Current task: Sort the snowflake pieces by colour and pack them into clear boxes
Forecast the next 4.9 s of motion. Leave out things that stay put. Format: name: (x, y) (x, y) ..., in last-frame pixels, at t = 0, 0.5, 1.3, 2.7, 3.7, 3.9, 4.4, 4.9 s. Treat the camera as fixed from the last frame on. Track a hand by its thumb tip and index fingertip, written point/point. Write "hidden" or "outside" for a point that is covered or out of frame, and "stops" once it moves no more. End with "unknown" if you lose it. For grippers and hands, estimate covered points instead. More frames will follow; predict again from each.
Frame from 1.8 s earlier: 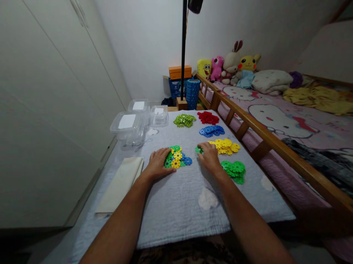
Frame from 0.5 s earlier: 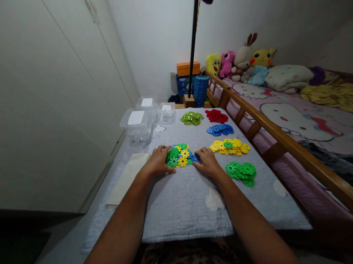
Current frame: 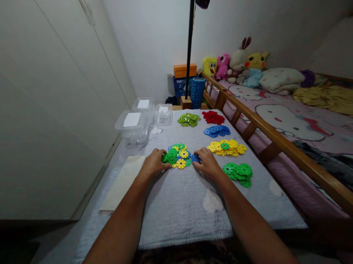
blue snowflake piece: (195, 158) (220, 128) (216, 128) hidden hidden hidden hidden hidden
yellow snowflake piece: (181, 164) (181, 164) (181, 164) (183, 164) (220, 144) hidden hidden hidden
left hand: (170, 165)/(167, 155) (170, 153)/(167, 148) (170, 154)/(168, 148) (172, 161)/(170, 148) (172, 159)/(171, 149) stops
right hand: (195, 160)/(193, 155) (221, 130)/(220, 126) (215, 129)/(212, 125) (185, 164)/(186, 157) (221, 143)/(218, 142) (215, 146)/(212, 146) (223, 149)/(223, 142) (225, 149)/(223, 141)

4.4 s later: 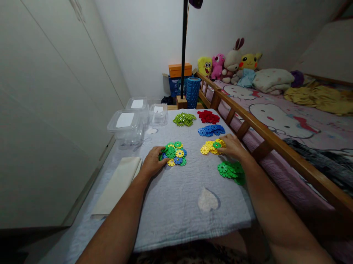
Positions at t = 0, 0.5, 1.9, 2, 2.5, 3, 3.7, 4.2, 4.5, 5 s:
blue snowflake piece: (178, 161) (178, 161) (178, 161) (178, 161) (178, 161) (178, 161) (180, 162) (189, 157) (188, 158) (209, 128)
right hand: (219, 148)/(218, 141) (220, 148)/(218, 141) (225, 175)/(219, 166) (226, 174)/(221, 165) (228, 172)/(225, 163) (227, 167)/(228, 160) (179, 167)/(179, 165) (192, 155)/(189, 157) (192, 155)/(190, 157) (210, 128)/(210, 127)

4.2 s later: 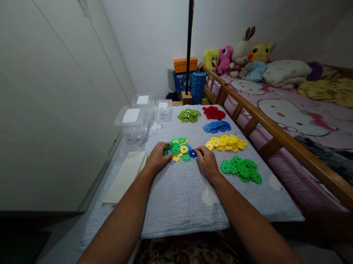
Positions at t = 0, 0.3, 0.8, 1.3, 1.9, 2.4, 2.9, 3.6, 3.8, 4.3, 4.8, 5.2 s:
blue snowflake piece: (192, 153) (192, 154) (214, 125) hidden hidden hidden hidden hidden hidden hidden hidden hidden
yellow snowflake piece: (184, 149) (184, 149) (184, 149) (184, 149) (184, 149) (184, 149) (184, 149) (186, 147) (187, 146) (224, 140) (224, 139) hidden
right hand: (196, 151)/(193, 153) (196, 152)/(194, 153) (215, 124)/(215, 124) unknown

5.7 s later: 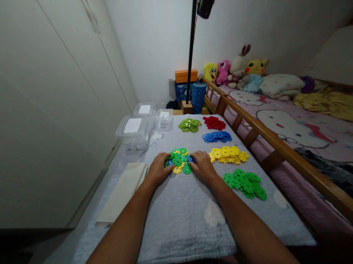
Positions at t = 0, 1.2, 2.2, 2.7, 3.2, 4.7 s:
right hand: (190, 161)/(189, 156) (198, 151)/(196, 146) (203, 153)/(203, 151) (184, 172)/(187, 165) (193, 175)/(190, 169) (191, 166)/(187, 160)

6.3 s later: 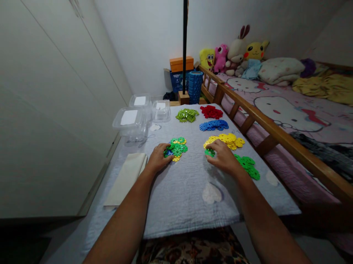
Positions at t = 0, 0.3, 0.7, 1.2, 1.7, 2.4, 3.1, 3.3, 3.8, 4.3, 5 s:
green snowflake piece: (210, 153) (234, 162) (231, 163) hidden hidden hidden hidden hidden hidden hidden hidden
green snowflake piece: hidden hidden hidden (179, 152) (180, 153) (234, 162) (238, 162) hidden hidden hidden hidden
right hand: (208, 155)/(205, 150) (229, 164)/(226, 159) (226, 164)/(224, 157) (178, 157)/(177, 146) (178, 157)/(178, 151) (229, 164)/(225, 158) (232, 169)/(233, 154) (231, 169)/(231, 156) (229, 170)/(228, 159) (224, 168)/(220, 160) (175, 155)/(176, 147)

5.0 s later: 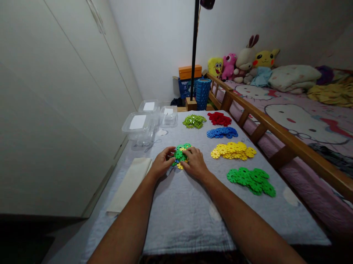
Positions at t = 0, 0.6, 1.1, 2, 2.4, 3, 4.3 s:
green snowflake piece: (184, 157) (184, 158) (188, 156) (248, 173) hidden hidden hidden
left hand: (175, 159)/(176, 149) (174, 160)/(178, 153) (179, 162)/(178, 154) (180, 163)/(179, 155) stops
right hand: (181, 162)/(181, 153) (183, 162)/(180, 158) (188, 156)/(185, 156) (250, 171)/(247, 172) (240, 165)/(237, 163) (184, 166)/(185, 159) (193, 162)/(190, 155)

